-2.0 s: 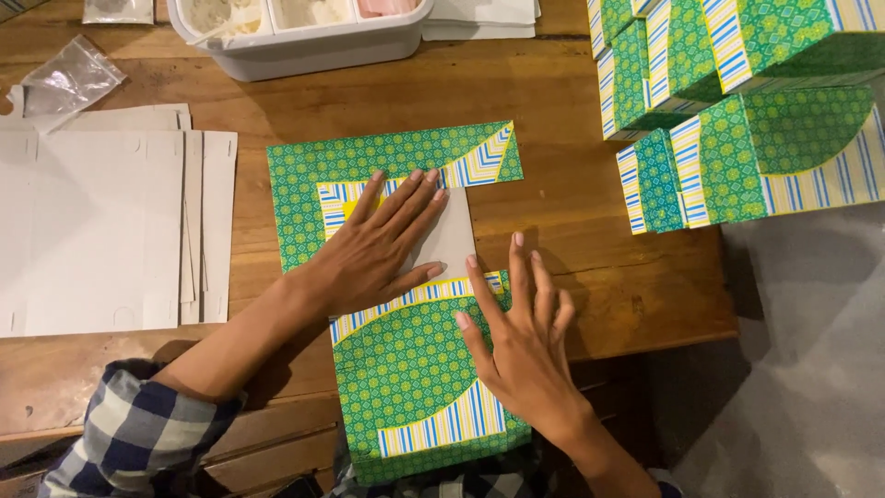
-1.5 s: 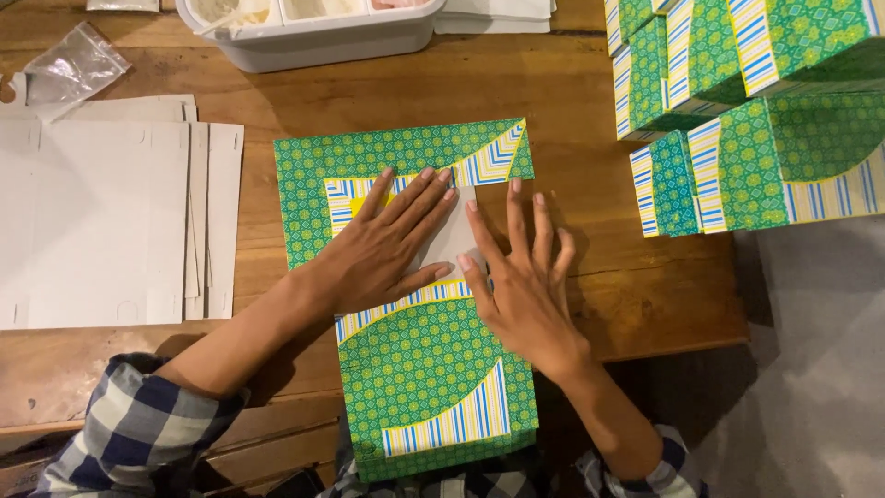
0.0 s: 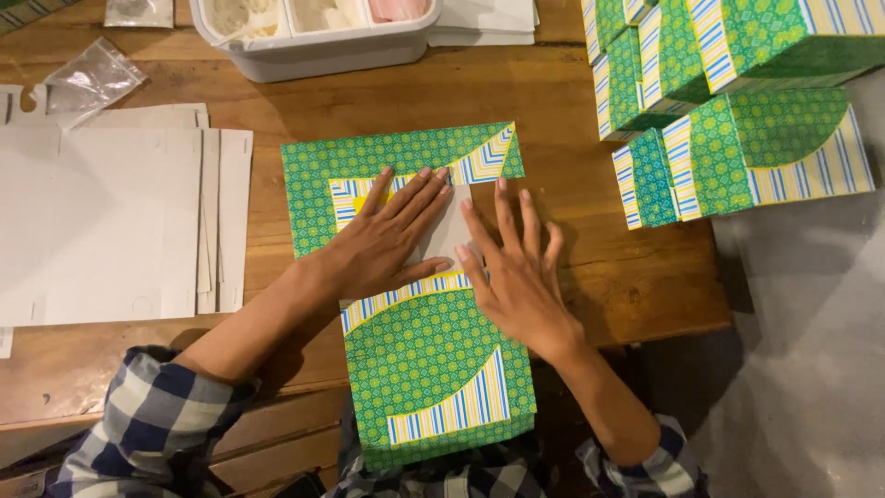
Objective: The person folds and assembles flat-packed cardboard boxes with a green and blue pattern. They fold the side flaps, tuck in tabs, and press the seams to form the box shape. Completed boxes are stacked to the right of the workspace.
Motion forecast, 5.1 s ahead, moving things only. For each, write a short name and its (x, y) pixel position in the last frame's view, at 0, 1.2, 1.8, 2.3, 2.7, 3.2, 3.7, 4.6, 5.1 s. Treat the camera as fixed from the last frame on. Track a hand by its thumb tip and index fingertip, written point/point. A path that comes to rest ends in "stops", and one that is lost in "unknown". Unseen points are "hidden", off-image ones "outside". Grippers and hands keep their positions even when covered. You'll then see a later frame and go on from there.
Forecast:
left hand: (451, 267)/(454, 191) (374, 322)/(299, 242) (322, 303)/(309, 195) (345, 296)/(287, 203) (337, 292)/(284, 229) (373, 307)/(325, 227) (382, 254)/(390, 228) (367, 233)/(362, 163) (377, 274)/(372, 172)
right hand: (461, 250)/(465, 205) (444, 244)/(462, 190) (450, 242)/(466, 187) (450, 245)/(451, 203) (448, 243)/(446, 205) (445, 243)/(439, 201) (455, 251)/(406, 231) (440, 230)/(412, 228) (439, 229)/(410, 225)

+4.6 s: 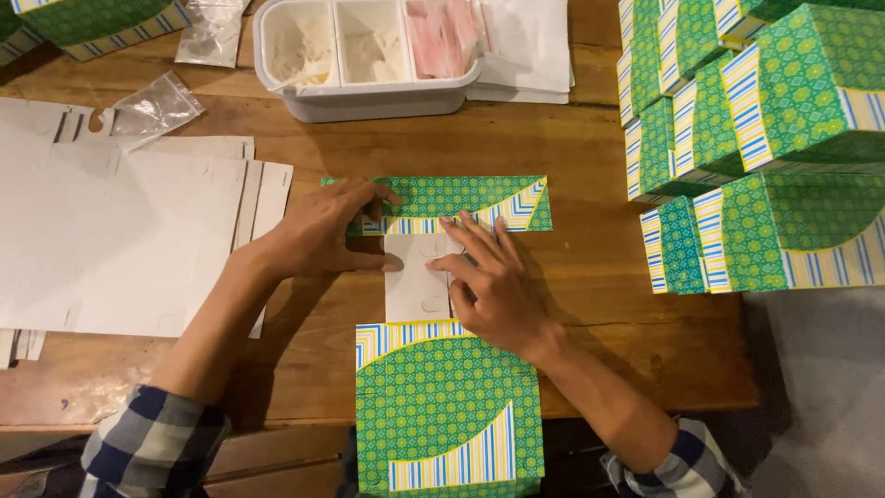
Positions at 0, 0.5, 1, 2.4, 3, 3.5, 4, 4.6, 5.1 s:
left hand: (388, 272)/(391, 205) (393, 314)/(399, 214) (393, 260)/(393, 211) (389, 328)/(404, 216) (384, 243)/(396, 203) (395, 281)/(399, 217) (398, 276)/(392, 232) (350, 285)/(338, 229) (312, 299)/(258, 251)
right hand: (460, 277)/(432, 272) (459, 276)/(431, 269) (459, 276)/(429, 271) (457, 274)/(429, 269) (457, 277)/(430, 270) (467, 267)/(444, 254) (452, 294)/(464, 221) (545, 259)/(549, 231) (568, 251)/(571, 174)

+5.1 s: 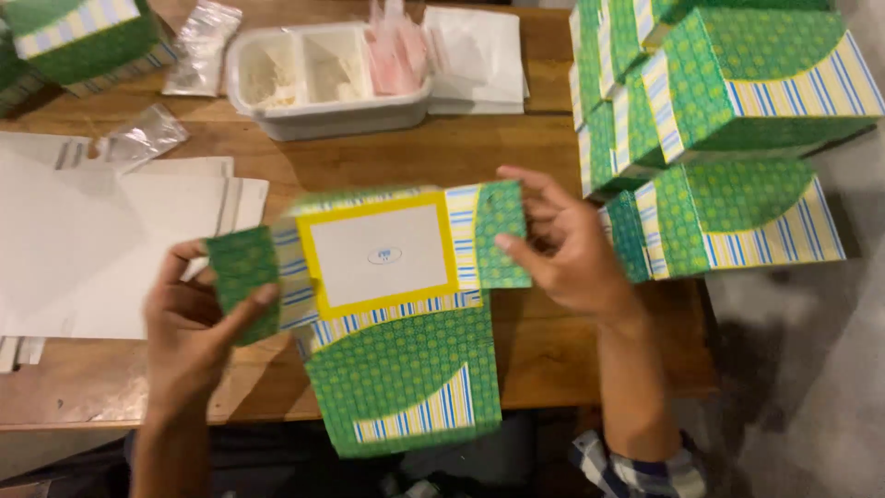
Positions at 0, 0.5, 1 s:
green patterned cardboard box blank: (391, 307) (378, 293) (358, 311)
left hand: (272, 297)/(224, 255) outside/(133, 493) (369, 400)/(389, 379)
right hand: (499, 245)/(498, 176) (535, 134)/(531, 101) (467, 255)/(448, 242)

